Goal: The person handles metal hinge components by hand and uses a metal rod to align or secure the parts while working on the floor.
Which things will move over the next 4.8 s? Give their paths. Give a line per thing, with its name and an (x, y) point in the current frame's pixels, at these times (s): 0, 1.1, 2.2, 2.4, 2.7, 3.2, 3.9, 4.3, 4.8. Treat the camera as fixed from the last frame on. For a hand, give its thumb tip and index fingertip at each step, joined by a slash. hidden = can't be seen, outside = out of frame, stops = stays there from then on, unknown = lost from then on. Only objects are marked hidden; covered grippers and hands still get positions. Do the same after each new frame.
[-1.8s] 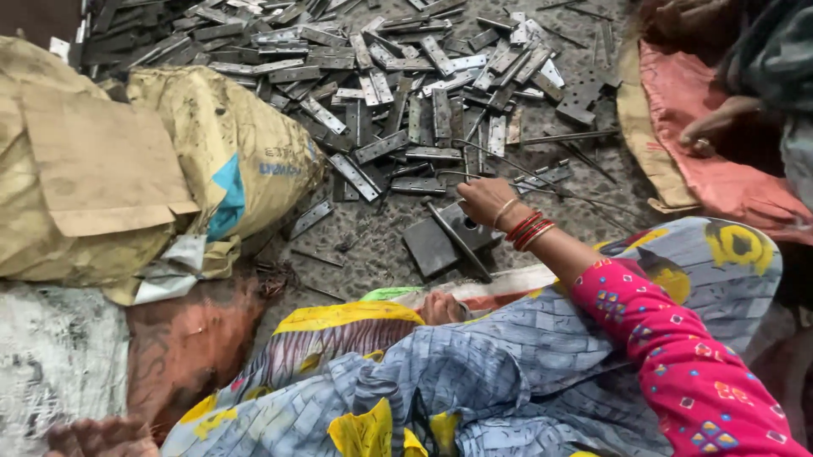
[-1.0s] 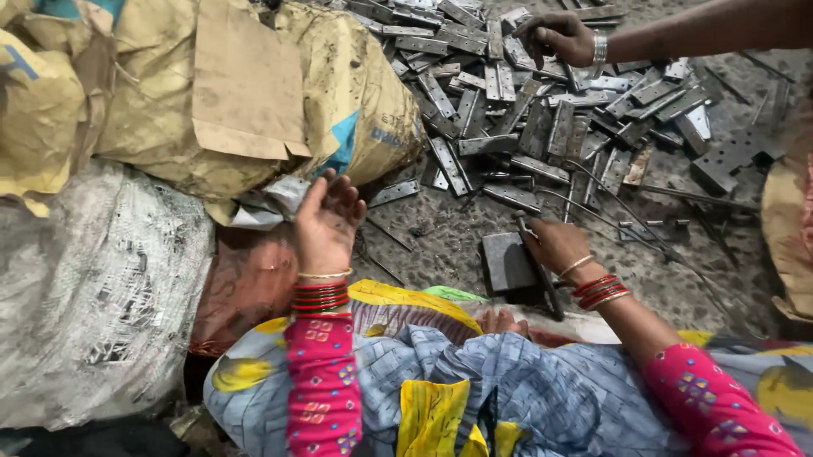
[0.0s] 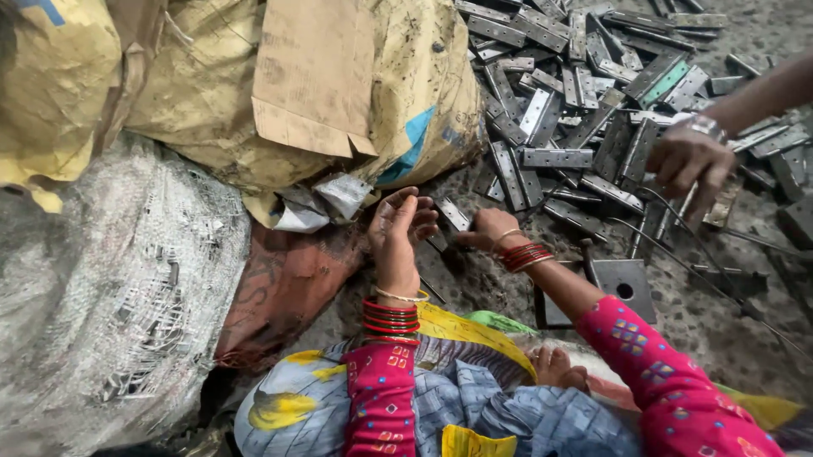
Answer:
bunch of steel hinges: (453, 215) (459, 231) (469, 233) (474, 239) (470, 239) (470, 234) (453, 237) stops
left hand: (409, 199)/(413, 191) (469, 220)/(470, 226) (484, 224)/(485, 220) (490, 226)/(492, 224) (480, 219)/(481, 237) (470, 220)/(480, 222) (463, 211)/(466, 224) (463, 223)/(463, 222) (464, 225)/(470, 222)
right hand: (461, 237)/(478, 233) (512, 224)/(522, 222) (562, 249)/(556, 255) (559, 271)/(554, 283) (535, 240)/(530, 240) (507, 197)/(527, 192) (498, 211)/(499, 211) (500, 185)/(517, 179) (504, 186)/(519, 175)

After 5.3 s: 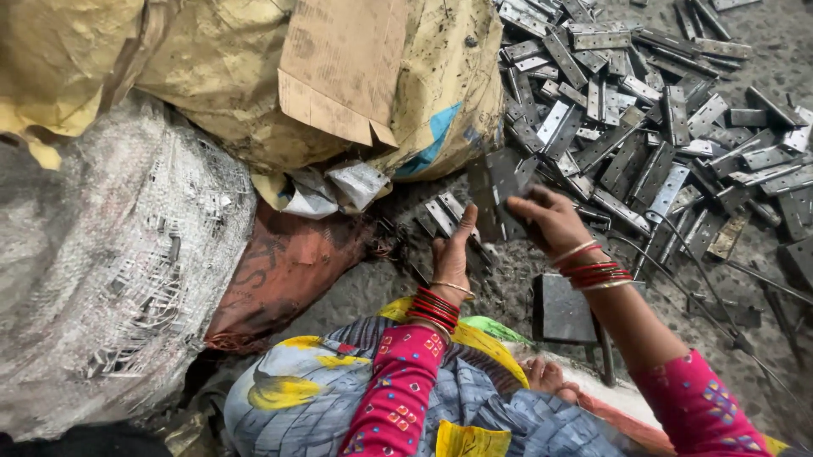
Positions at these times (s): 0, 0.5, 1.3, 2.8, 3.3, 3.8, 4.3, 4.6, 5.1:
metal rod: (602, 340) (602, 340) (602, 340) (755, 285) (680, 307) (628, 304) (635, 293) (665, 293) (642, 296)
bunch of steel hinges: (455, 223) (458, 235) (464, 234) (585, 296) (584, 294) (580, 294) (582, 292) (586, 294) (585, 299)
left hand: (473, 213)/(471, 228) (472, 223)/(471, 225) (475, 220)/(470, 220) (601, 305)/(593, 280) (599, 306)/(589, 281) (600, 303)/(585, 283) (603, 303)/(589, 280) (601, 306)/(589, 283) (605, 310)/(592, 287)
right hand: (514, 203)/(512, 206) (518, 179)/(533, 186) (510, 213)/(510, 216) (706, 327)/(697, 320) (653, 343)/(661, 348) (626, 335)/(636, 347) (628, 329)/(640, 342) (650, 334)/(655, 344) (637, 328)/(648, 342)

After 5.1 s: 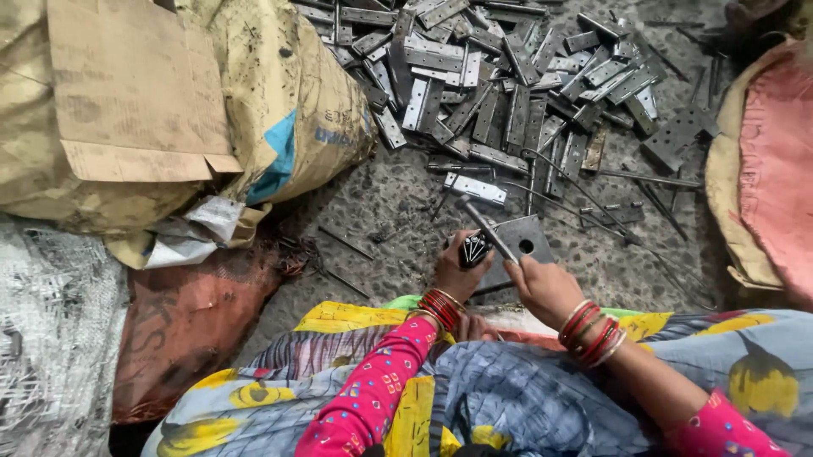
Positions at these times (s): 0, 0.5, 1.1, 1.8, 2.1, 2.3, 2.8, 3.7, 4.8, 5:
metal rod: (489, 232) (485, 232) (527, 206) (481, 227) (509, 224) (480, 218) (495, 211) (489, 215) (507, 234) (502, 243)
bunch of steel hinges: (475, 249) (476, 250) (481, 248) (472, 244) (477, 243) (473, 243) (477, 246) (477, 243) (479, 239) (465, 228)
left hand: (494, 253)/(478, 237) (494, 251)/(480, 232) (495, 254)/(481, 235) (493, 249)/(478, 233) (493, 250)/(477, 234) (492, 247)/(476, 231) (492, 249)/(476, 233) (494, 251)/(477, 235) (496, 248)/(479, 233) (484, 238)/(470, 228)
right hand: (513, 260)/(528, 269) (509, 264)/(523, 275) (545, 262)/(544, 269) (506, 261)/(522, 270) (522, 266)/(535, 270) (508, 257)/(521, 265) (519, 256)/(533, 266) (517, 255)/(530, 266) (521, 247)/(535, 264) (517, 272)/(531, 280)

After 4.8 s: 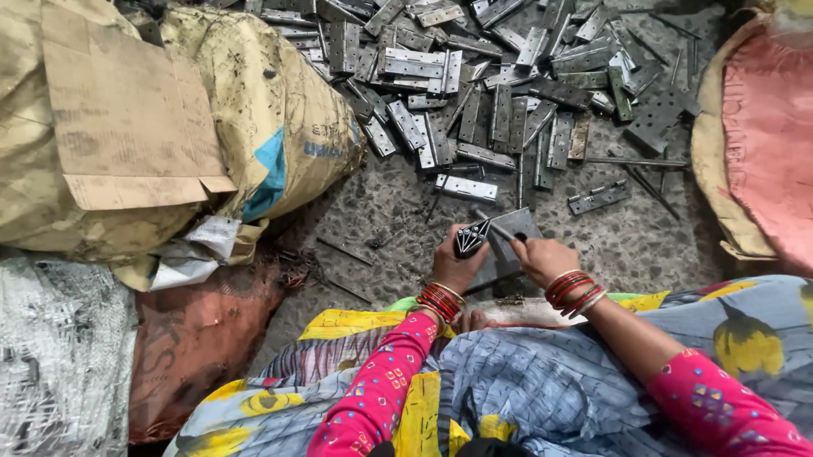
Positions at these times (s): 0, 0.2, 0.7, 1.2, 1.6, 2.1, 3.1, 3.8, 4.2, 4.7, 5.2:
metal rod: (499, 230) (497, 240) (517, 272) (514, 271) (511, 270) stops
bunch of steel hinges: (470, 237) (456, 228) (449, 237) (481, 244) (564, 233) outside hidden hidden hidden hidden hidden
bunch of steel hinges: (466, 188) (466, 188) (466, 188) (466, 188) (466, 188) (466, 188) (466, 188) (461, 193) (442, 181) (389, 236) (399, 229)
left hand: (487, 244)/(470, 231) (475, 235)/(461, 227) (450, 221)/(444, 218) (476, 224)/(488, 226) (434, 225)/(464, 238) (443, 238)/(447, 243) (403, 223)/(401, 219) (404, 201)/(404, 200) (408, 201)/(412, 202) (386, 209)/(398, 209) (408, 211)/(408, 209)
right hand: (512, 241)/(529, 257) (513, 266)/(527, 273) (505, 234)/(509, 243) (490, 261)/(481, 260) (578, 249)/(552, 247) outside (584, 126)/(589, 129) (473, 201)/(485, 185) (446, 196)/(457, 192) (474, 173)/(483, 166) (476, 172)/(481, 172)

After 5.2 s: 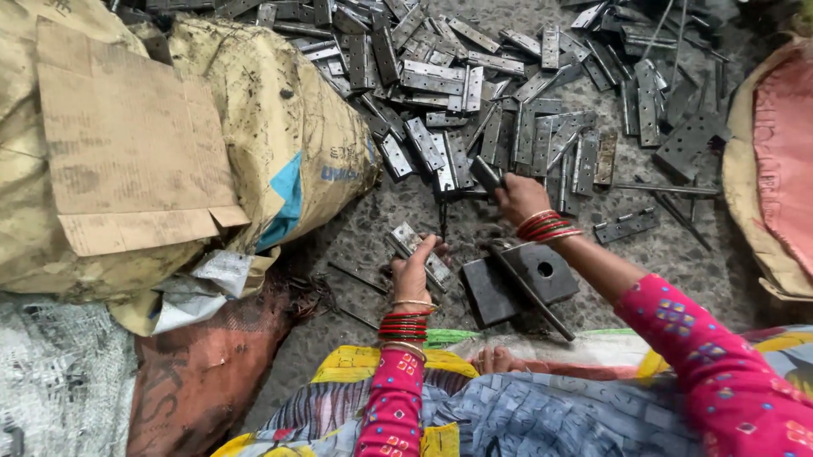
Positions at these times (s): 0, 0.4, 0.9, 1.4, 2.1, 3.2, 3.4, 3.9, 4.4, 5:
bunch of steel hinges: (420, 255) (433, 254) (446, 248) (442, 260) (439, 259) (455, 260) (453, 263) (444, 267) (448, 266) (443, 254)
left hand: (430, 237)/(430, 234) (443, 240)/(442, 233) (429, 234)/(441, 233) (445, 240)/(455, 238) (446, 240)/(450, 237) (455, 248)/(447, 242) (448, 245)/(444, 239) (451, 246)/(454, 244) (454, 247)/(456, 242) (432, 236)/(441, 237)
right hand: (498, 192)/(503, 192) (469, 253)/(464, 258) (481, 233)/(471, 237) (557, 204)/(580, 201) (566, 187)/(569, 188) (497, 264)/(493, 266) (506, 252)/(501, 258) (528, 220)/(543, 217) (545, 210)/(561, 204) (484, 216)/(487, 219)

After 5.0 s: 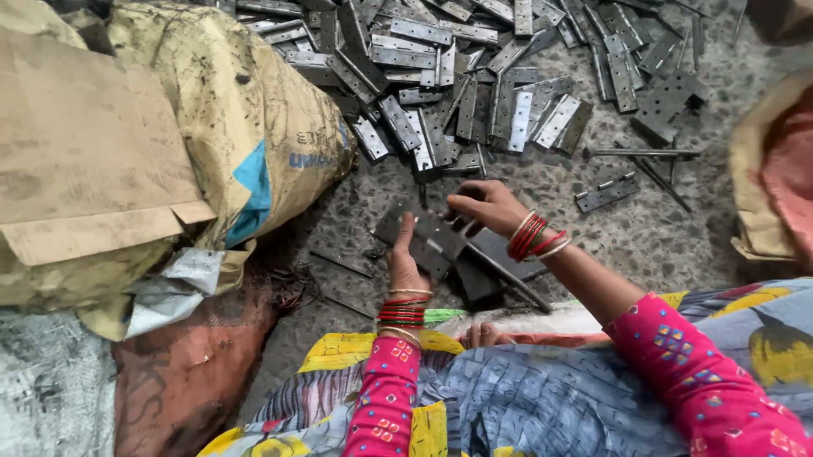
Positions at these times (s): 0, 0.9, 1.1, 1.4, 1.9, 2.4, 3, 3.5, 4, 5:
metal rod: (503, 273) (503, 273) (503, 273) (495, 266) (484, 257) (552, 140) (510, 228) (479, 262) (512, 230) (557, 300)
bunch of steel hinges: (419, 237) (431, 255) (421, 250) (408, 250) (431, 252) (493, 263) (490, 262) (489, 259) (488, 257) (476, 252)
left hand: (407, 220)/(417, 221) (435, 234)/(434, 234) (422, 231)/(423, 235) (400, 230)/(411, 230) (439, 235)/(427, 226) (510, 263)/(491, 243) (507, 264)/(488, 244) (507, 264)/(490, 244) (506, 262)/(487, 243) (463, 228)/(472, 226)
right hand: (459, 196)/(463, 200) (434, 153)/(451, 151) (440, 157)/(450, 153) (437, 292)/(444, 270) (514, 278)/(517, 275) (567, 207)/(565, 214) (536, 271)/(546, 272) (513, 287)/(530, 287) (529, 253)/(546, 265) (523, 239)/(513, 257)

